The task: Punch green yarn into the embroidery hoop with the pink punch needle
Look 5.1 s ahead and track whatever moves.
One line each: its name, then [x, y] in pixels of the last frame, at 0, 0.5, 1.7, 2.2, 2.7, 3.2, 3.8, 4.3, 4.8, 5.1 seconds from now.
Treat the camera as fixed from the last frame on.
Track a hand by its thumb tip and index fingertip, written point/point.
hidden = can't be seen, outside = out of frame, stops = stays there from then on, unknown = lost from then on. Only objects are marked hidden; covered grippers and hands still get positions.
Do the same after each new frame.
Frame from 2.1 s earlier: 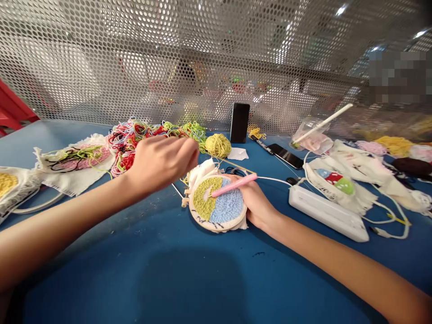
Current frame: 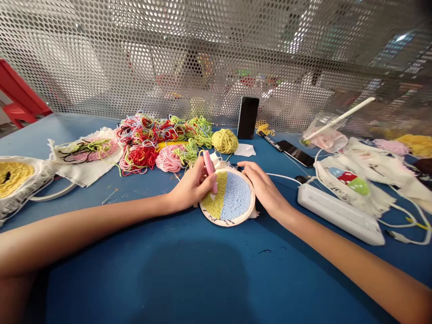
pink punch needle: [211, 172] [198, 172] [188, 167] [188, 169] [193, 180] [199, 191] [188, 171] [187, 172] [191, 176] [196, 188]
left hand: [217, 174]/[211, 176] [206, 174]/[206, 174] [194, 168]/[194, 173] [196, 171]/[196, 175] [207, 190]/[207, 192] [213, 198]/[213, 199] [199, 176]/[199, 182] [199, 177]/[199, 183] [202, 184]/[204, 188] [212, 200]/[212, 200]
right hand: [248, 166]/[238, 165] [240, 176]/[232, 166] [240, 177]/[230, 168] [241, 176]/[231, 168] [243, 177]/[232, 167] [244, 178]/[232, 167] [241, 177]/[231, 168] [241, 176]/[230, 167] [242, 177]/[232, 168] [246, 179]/[235, 167]

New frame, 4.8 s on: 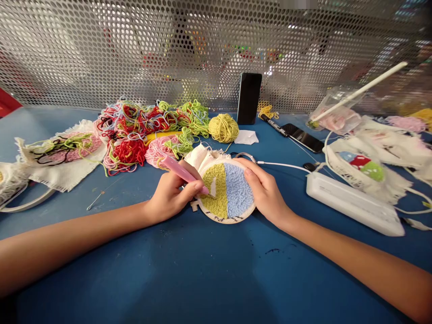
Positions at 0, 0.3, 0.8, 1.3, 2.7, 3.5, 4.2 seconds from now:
embroidery hoop with green and blue stitching: [226, 191] [227, 192] [226, 181] [226, 169] [213, 172] [218, 171] [222, 172]
pink punch needle: [185, 175] [192, 188] [190, 171] [192, 181] [195, 186] [201, 184] [202, 186]
left hand: [199, 183]/[202, 187] [211, 201]/[212, 201] [207, 179]/[209, 184] [206, 188]/[214, 180] [208, 192]/[218, 184] [212, 189]/[226, 183] [211, 189]/[227, 182]
right hand: [246, 171]/[233, 160] [251, 174]/[237, 159] [258, 166]/[253, 160] [249, 184]/[255, 152] [238, 178]/[238, 151] [238, 176]/[239, 151] [242, 175]/[242, 151]

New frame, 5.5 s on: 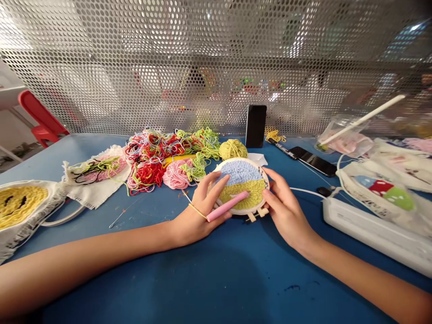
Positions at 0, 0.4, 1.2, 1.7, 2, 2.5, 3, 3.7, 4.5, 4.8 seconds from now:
embroidery hoop with green and blue stitching: [240, 186] [252, 171] [249, 178] [240, 185] [233, 200] [234, 194] [229, 192] stops
pink punch needle: [227, 206] [248, 176] [241, 173] [231, 191] [224, 189] [220, 181] [219, 172] [208, 167] [206, 164] [209, 167]
green yarn strand: [196, 209] [208, 185] [185, 147] [210, 190] hidden hidden hidden hidden hidden hidden
left hand: [228, 212]/[237, 182] [217, 210]/[230, 190] [144, 122]/[140, 134] [229, 215]/[214, 218] [228, 186]/[237, 197] [229, 181]/[226, 184] [229, 172]/[226, 179] [218, 167]/[216, 172] [216, 164]/[215, 171] [221, 169]/[218, 173]
right hand: [265, 188]/[262, 169] [274, 176]/[270, 165] [271, 177]/[265, 165] [264, 183]/[258, 171] [254, 190]/[245, 173] [258, 194]/[252, 193] [255, 186]/[245, 185] [251, 189]/[240, 179] stops

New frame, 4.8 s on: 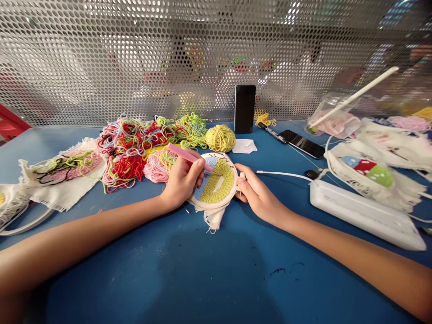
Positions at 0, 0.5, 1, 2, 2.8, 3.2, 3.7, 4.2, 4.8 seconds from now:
pink punch needle: [190, 157] [202, 166] [188, 155] [195, 159] [197, 162] [200, 162] [193, 160] [209, 171] [190, 158]
left hand: [203, 159]/[200, 163] [216, 168]/[218, 175] [198, 154]/[202, 162] [205, 158]/[207, 165] [211, 165]/[214, 172] [211, 164]/[214, 172] [206, 162]/[207, 169] [223, 179]/[225, 184] [205, 159]/[205, 167]

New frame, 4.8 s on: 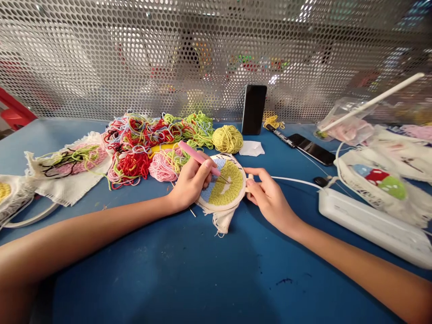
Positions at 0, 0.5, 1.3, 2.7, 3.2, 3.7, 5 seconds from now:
pink punch needle: [199, 159] [209, 168] [201, 161] [206, 165] [202, 160] [221, 179] [219, 183]
left hand: [214, 161]/[213, 170] [228, 180]/[227, 185] [217, 163]/[214, 171] [223, 171]/[223, 181] [220, 168]/[218, 178] [233, 193]/[229, 198] [231, 193]/[228, 197]

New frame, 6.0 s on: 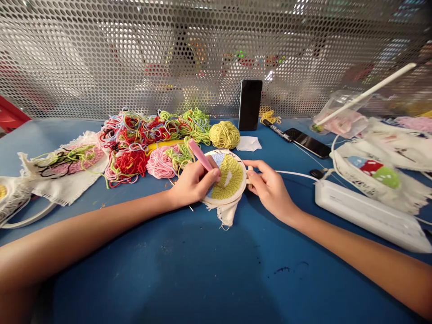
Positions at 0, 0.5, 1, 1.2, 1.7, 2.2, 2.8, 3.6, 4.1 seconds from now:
embroidery hoop with green and blue stitching: [223, 177] [223, 176] [229, 167] [229, 167] [227, 165] [228, 166] [228, 167] [227, 169] [230, 179]
pink punch needle: [204, 160] [214, 166] [208, 151] [207, 153] [212, 162] [211, 160] [204, 154] [214, 153] hidden
left hand: [221, 172]/[218, 181] [228, 181]/[225, 185] [231, 158]/[231, 167] [232, 162]/[231, 170] [233, 170]/[239, 166] [235, 166]/[237, 170] [227, 161]/[228, 165] [231, 159]/[231, 166] [229, 163]/[230, 162]
right hand: [248, 171]/[241, 165] [250, 171]/[243, 156] [247, 189]/[254, 171] [249, 186]/[259, 165] [251, 172]/[254, 155] [253, 169]/[253, 149] [253, 170]/[257, 155] [252, 162]/[248, 158] [202, 149]/[202, 154]

